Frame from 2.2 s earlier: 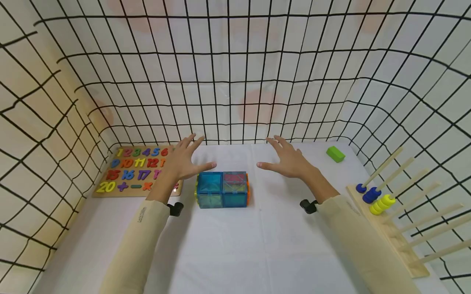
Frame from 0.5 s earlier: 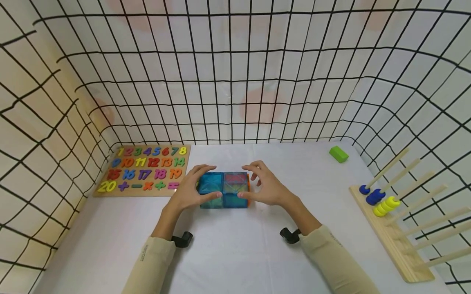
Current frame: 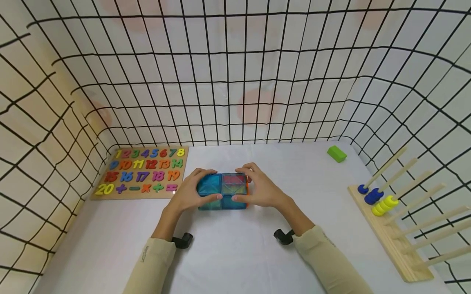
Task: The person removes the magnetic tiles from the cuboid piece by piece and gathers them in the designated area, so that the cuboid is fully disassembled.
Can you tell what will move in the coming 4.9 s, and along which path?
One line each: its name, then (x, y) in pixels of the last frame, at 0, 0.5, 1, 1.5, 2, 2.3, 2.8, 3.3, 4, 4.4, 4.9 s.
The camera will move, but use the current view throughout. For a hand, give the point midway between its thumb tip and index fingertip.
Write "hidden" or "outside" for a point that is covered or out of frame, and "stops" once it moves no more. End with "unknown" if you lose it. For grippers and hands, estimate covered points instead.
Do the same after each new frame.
light blue magnetic tile: (234, 184) (234, 184) (234, 184) (235, 184) (238, 183) (241, 180) (257, 171) (265, 164) stops
right hand: (237, 183) (237, 183) (236, 184) (237, 185) (240, 183) (244, 181) (259, 173) (268, 166) (268, 165) (265, 165) (264, 165)

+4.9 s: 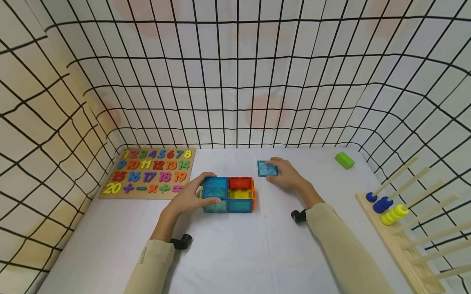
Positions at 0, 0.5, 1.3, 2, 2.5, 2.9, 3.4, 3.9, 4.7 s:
orange magnetic tile: (254, 195) (254, 195) (254, 195) (254, 195) (254, 195) (256, 195) (259, 196) (269, 187) (291, 172)
right hand: (270, 169) (273, 169) (262, 186) (257, 191) (254, 194) (257, 194) (264, 197) (276, 191) (299, 177)

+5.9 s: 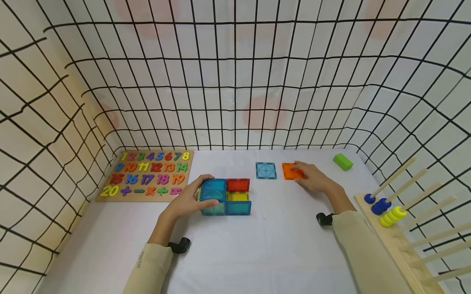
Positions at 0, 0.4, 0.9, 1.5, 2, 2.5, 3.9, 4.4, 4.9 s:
blue magnetic tile: (238, 208) (238, 208) (238, 208) (238, 208) (238, 208) (238, 208) (240, 207) (244, 202) (262, 192)
right hand: (296, 174) (296, 172) (293, 171) (273, 185) (259, 193) (248, 198) (237, 202) (247, 194) (269, 182)

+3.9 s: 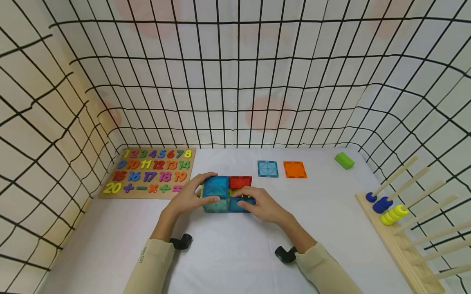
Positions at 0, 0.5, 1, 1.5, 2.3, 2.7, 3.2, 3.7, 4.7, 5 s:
blue magnetic tile: (242, 204) (247, 200) (264, 190) (292, 172) (319, 168) stops
right hand: (239, 200) (250, 192) (271, 180) (300, 169) (329, 162) (331, 162) (332, 168) (332, 170) (299, 172) (279, 175)

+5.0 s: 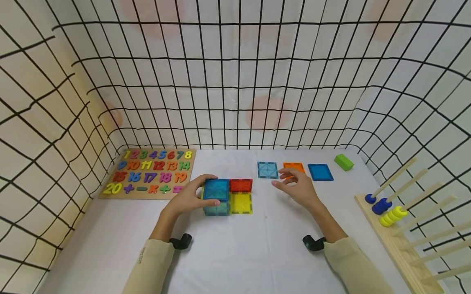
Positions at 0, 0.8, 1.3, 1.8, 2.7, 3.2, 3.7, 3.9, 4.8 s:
red magnetic tile: (241, 185) (241, 185) (242, 185) (242, 185) (244, 184) (253, 181) (268, 185) (272, 187) (270, 192)
right hand: (279, 177) (254, 181) (244, 183) (239, 182) (247, 179) (261, 174) (275, 176) (279, 179) (278, 185)

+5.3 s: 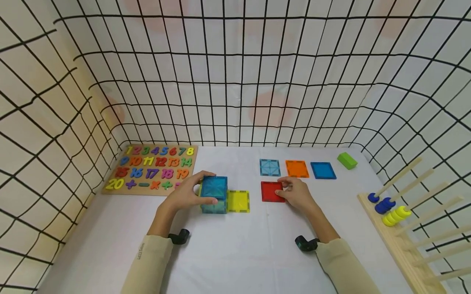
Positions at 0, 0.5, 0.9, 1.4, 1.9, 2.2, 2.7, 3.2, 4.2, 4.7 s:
yellow magnetic tile: (238, 201) (238, 201) (238, 201) (238, 201) (238, 201) (238, 201) (239, 201) (239, 201) (256, 194) (284, 192)
right hand: (280, 185) (280, 183) (272, 184) (254, 193) (246, 196) (241, 198) (237, 201) (237, 203) (254, 195) (284, 192)

